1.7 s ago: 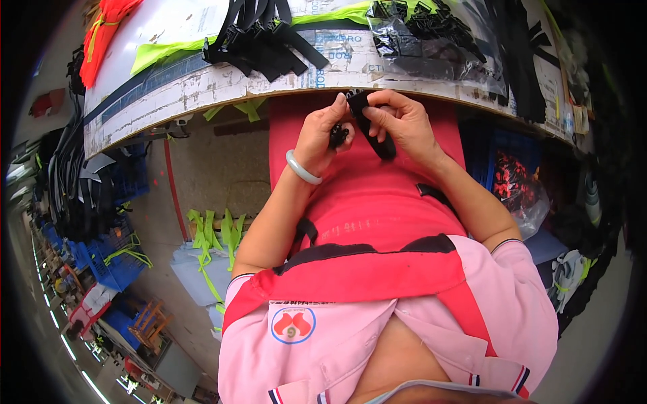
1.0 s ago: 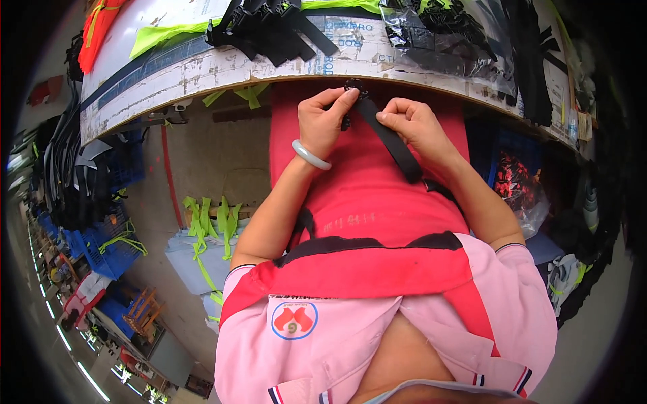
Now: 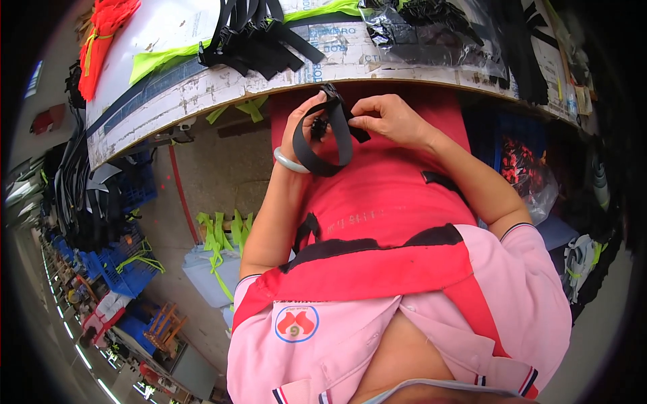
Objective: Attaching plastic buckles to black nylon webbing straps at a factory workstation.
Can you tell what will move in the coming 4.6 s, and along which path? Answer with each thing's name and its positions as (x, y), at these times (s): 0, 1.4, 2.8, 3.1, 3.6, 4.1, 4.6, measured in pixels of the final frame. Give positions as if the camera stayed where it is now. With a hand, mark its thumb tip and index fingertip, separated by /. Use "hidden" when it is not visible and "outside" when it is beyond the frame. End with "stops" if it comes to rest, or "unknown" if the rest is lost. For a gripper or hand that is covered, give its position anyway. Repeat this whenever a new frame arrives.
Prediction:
black webbing strap: (342, 141) (254, 8) hidden hidden hidden hidden hidden
small bunch of black buckles: (318, 128) (267, 99) (373, 114) (371, 127) (373, 138) (390, 111) hidden
black webbing strap: hidden hidden hidden hidden (498, 45) (466, 54) (420, 84)
black plastic buckle: hidden hidden (378, 89) (381, 102) (390, 116) (413, 77) (352, 121)
left hand: (320, 97)/(329, 100) (252, 64)/(265, 59) (376, 90)/(385, 96) (380, 103)/(384, 115) (388, 117)/(387, 130) (411, 84)/(414, 100) (354, 128)/(349, 124)
right hand: (355, 124)/(357, 123) (309, 66)/(301, 66) (456, 78)/(459, 74) (502, 83)/(504, 66) (511, 84)/(509, 71) (441, 107)/(440, 98) (485, 53)/(470, 46)

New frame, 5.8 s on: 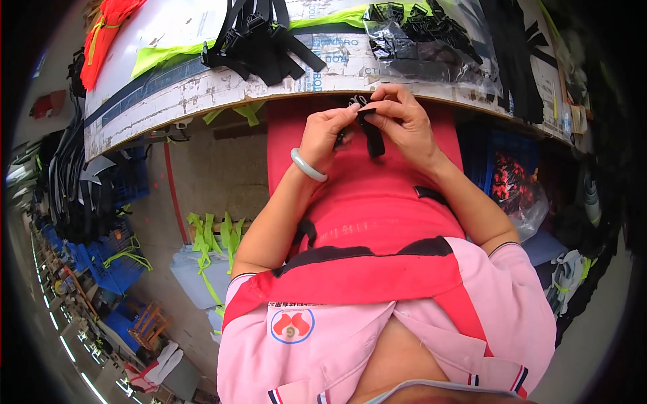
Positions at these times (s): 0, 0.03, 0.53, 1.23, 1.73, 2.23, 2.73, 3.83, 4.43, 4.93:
small bunch of black buckles: (341, 137) (339, 136) (334, 134) (321, 145) (316, 141) (311, 136) (305, 132) hidden hidden hidden
black webbing strap: (374, 136) (366, 130) (389, 148) (356, 148) (302, 137) (241, 13) hidden hidden hidden hidden
black plastic buckle: (358, 102) (355, 102) (341, 98) (333, 103) (298, 152) (238, 38) hidden hidden hidden hidden
black webbing strap: hidden hidden hidden hidden hidden hidden hidden (506, 67) (460, 81) (391, 103)
black plastic buckle: hidden hidden hidden hidden hidden hidden hidden (380, 115) (387, 132) (355, 89)
left hand: (351, 109)/(359, 117) (351, 109)/(358, 117) (343, 105)/(346, 111) (330, 116)/(331, 109) (285, 153)/(290, 148) (233, 46)/(236, 45) (298, 95)/(333, 99) (375, 119)/(385, 128) (383, 138)/(384, 138) (345, 92)/(356, 99)
right hand: (375, 111)/(372, 106) (378, 110)/(376, 103) (373, 115)/(377, 122) (346, 100)/(348, 113) (306, 51)/(309, 58) outside/(271, 0) (318, 116)/(312, 116) (515, 101)/(520, 91) (409, 119)/(398, 121) (398, 106)/(392, 114)

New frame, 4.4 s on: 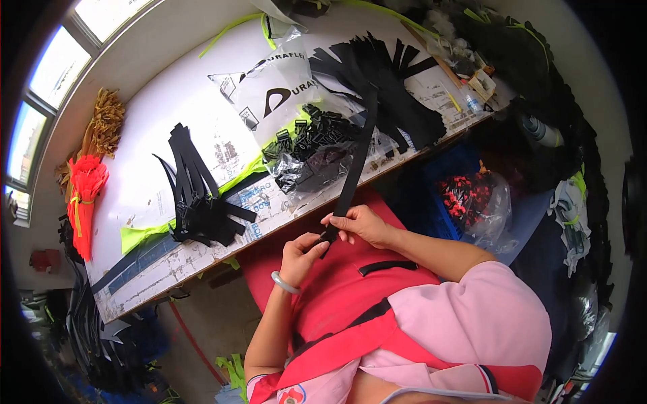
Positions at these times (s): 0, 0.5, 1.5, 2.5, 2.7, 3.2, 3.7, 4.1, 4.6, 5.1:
black webbing strap: (358, 162) (312, 220) (310, 249) (330, 251) (323, 250) (296, 275) (175, 191) hidden hidden hidden
black plastic buckle: (326, 238) (284, 222) (289, 229) (280, 233) (279, 235) (280, 261) (175, 222) hidden hidden hidden
black plastic buckle: hidden hidden hidden hidden hidden hidden hidden (244, 258) (275, 233) (293, 234)
left hand: (325, 245)/(326, 244) (278, 228)/(289, 228) (282, 235)/(291, 235) (279, 239)/(280, 237) (280, 240)/(278, 235) (276, 269)/(278, 262) (170, 226)/(173, 223) (226, 241)/(225, 233) (280, 236)/(285, 228) (298, 237)/(294, 222)
right hand: (333, 222)/(328, 227) (313, 222)/(314, 229) (298, 240)/(291, 234) (301, 238)/(306, 243) (291, 236)/(296, 242) (266, 221)/(276, 225) (195, 164)/(198, 165) (250, 253)/(255, 259) (290, 234)/(288, 240) (404, 140)/(406, 131)

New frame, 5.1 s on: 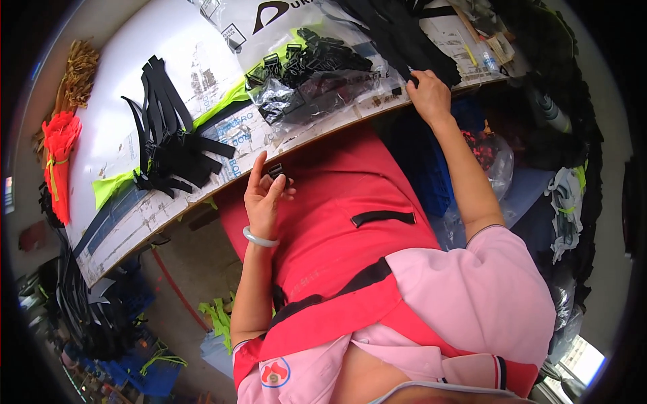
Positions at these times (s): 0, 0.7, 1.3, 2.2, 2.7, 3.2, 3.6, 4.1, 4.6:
black webbing strap: (392, 50) (334, 136) (292, 196) (296, 188) (316, 194) (292, 204) (148, 172) (133, 138) hidden
black plastic buckle: (276, 174) (265, 185) (255, 197) (265, 181) (256, 181) (259, 186) (130, 241) (141, 177) hidden
left hand: (282, 177)/(277, 159) (299, 188)/(294, 186) (246, 198)/(257, 183) (261, 188)/(271, 183) (257, 190)/(259, 183) (259, 197)/(257, 186) (125, 249)/(134, 233) (143, 181)/(137, 177) (315, 61)/(289, 43)
right hand: (411, 81)/(414, 73) (351, 102)/(335, 110) (282, 192)/(280, 196) (278, 190)/(270, 184) (281, 185)/(288, 190) (262, 184)/(270, 189) outside (257, 154)/(252, 158) (301, 196)/(295, 195)

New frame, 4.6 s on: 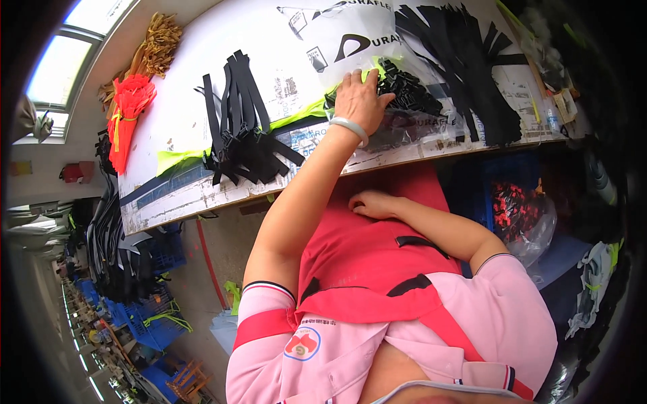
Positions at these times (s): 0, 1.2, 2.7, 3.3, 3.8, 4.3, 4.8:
handful of black buckles: hidden (393, 79) (350, 232) stops
black webbing strap: hidden hidden hidden (464, 100) (475, 102) (424, 149) (423, 148)
left hand: (395, 93)/(374, 70) (388, 68)/(396, 73) (357, 206)/(369, 209) (355, 204)/(370, 204) stops
right hand: (355, 211)/(350, 209) (365, 191)/(362, 190) (377, 197)/(361, 190) (474, 134)/(478, 125) (481, 131)/(480, 129) (389, 201)/(389, 205) (388, 200)/(391, 208)

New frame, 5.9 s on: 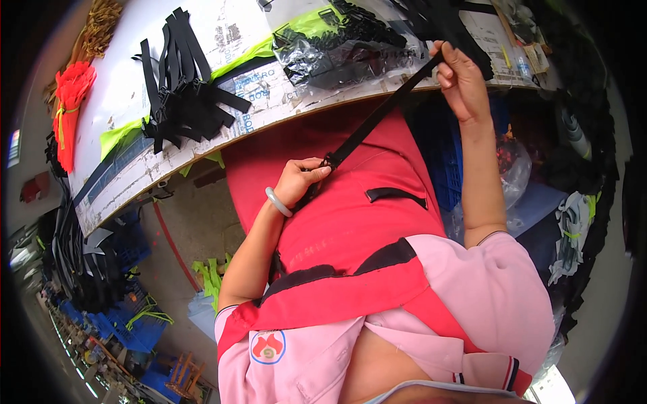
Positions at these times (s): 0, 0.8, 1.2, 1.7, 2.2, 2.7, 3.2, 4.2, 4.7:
handful of black buckles: (314, 185) (298, 182) (294, 163) (286, 154) (285, 154) (283, 154) (269, 179) (292, 174) (284, 167)
black webbing strap: (386, 108) (334, 161) (321, 147) (316, 152) (315, 164) (311, 172) (309, 166) (318, 170) (341, 178)
black plastic buckle: (329, 162) (303, 137) (285, 130) (273, 122) (272, 126) (277, 123) (271, 130) (290, 149) (274, 141)
left hand: (329, 168)/(331, 171) (307, 153)/(315, 158) (291, 140)/(293, 133) (279, 134)/(280, 129) (278, 135)/(276, 128) (279, 135)/(275, 126) (265, 138)/(276, 145) (290, 151)/(300, 151) (277, 143)/(284, 148)
right hand: (451, 48)/(434, 45) (325, 158)/(325, 163) (317, 137)/(314, 143) (305, 124)/(295, 128) (295, 131)/(285, 133) (292, 124)/(286, 127) (283, 138)/(279, 136) (301, 158)/(300, 152) (310, 134)/(313, 145)

